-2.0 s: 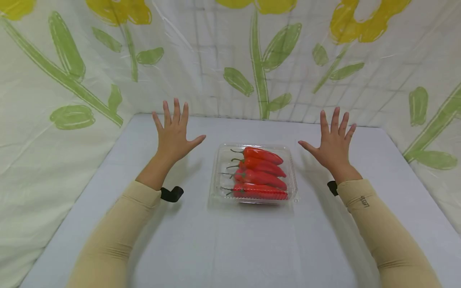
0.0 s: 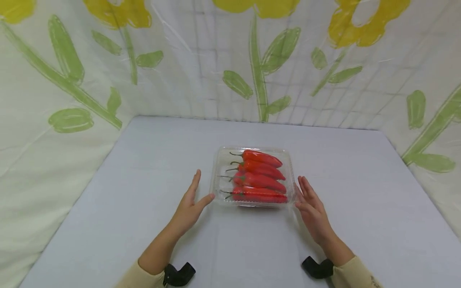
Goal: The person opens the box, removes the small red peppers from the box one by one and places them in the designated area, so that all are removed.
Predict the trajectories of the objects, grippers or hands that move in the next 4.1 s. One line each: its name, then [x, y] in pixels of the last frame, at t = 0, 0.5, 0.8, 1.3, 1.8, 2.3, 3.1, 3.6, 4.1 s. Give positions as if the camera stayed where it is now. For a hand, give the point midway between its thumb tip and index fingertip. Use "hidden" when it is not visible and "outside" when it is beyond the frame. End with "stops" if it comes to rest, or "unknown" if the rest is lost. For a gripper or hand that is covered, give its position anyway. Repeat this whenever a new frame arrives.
left hand: [203, 181] [210, 188] [209, 189] [210, 189] [211, 188] [211, 188] [211, 188] [210, 187] [209, 177]
right hand: [297, 189] [293, 192] [293, 192] [295, 192] [293, 192] [294, 190] [287, 191] [288, 191] [295, 180]

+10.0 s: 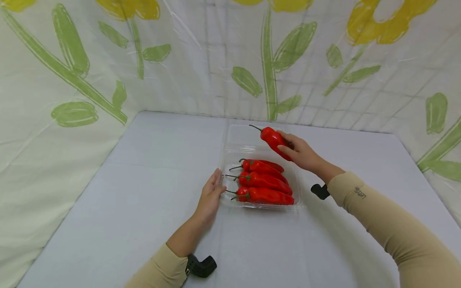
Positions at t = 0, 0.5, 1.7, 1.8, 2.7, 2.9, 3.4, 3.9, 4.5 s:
small red pepper: [277, 143] [295, 137] [308, 134] [307, 135] [299, 142] stops
right hand: [275, 140] [294, 131] [308, 126] [307, 127] [300, 138] [301, 137] [315, 130] [304, 137] [289, 149]

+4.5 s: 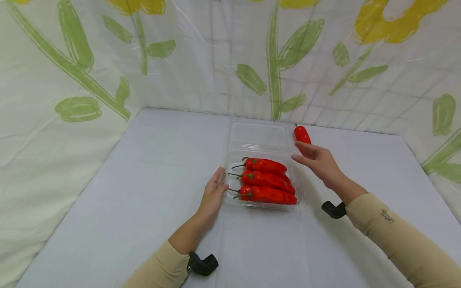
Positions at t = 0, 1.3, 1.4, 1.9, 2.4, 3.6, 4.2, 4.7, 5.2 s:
small red pepper: [266, 165] [266, 164] [265, 164] [267, 165] [265, 166] [264, 166] [265, 165] [266, 159] [274, 154]
right hand: [293, 149] [265, 165] [265, 166] [263, 168] [262, 168] [261, 168] [261, 167] [260, 159] [271, 152]

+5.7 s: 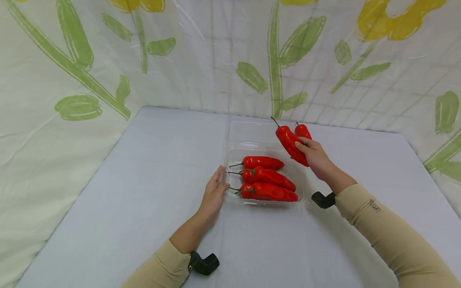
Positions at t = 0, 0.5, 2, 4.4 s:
small red pepper: [291, 145] [315, 138] [328, 139] [325, 139]
right hand: [292, 140] [315, 133] [328, 136] unknown

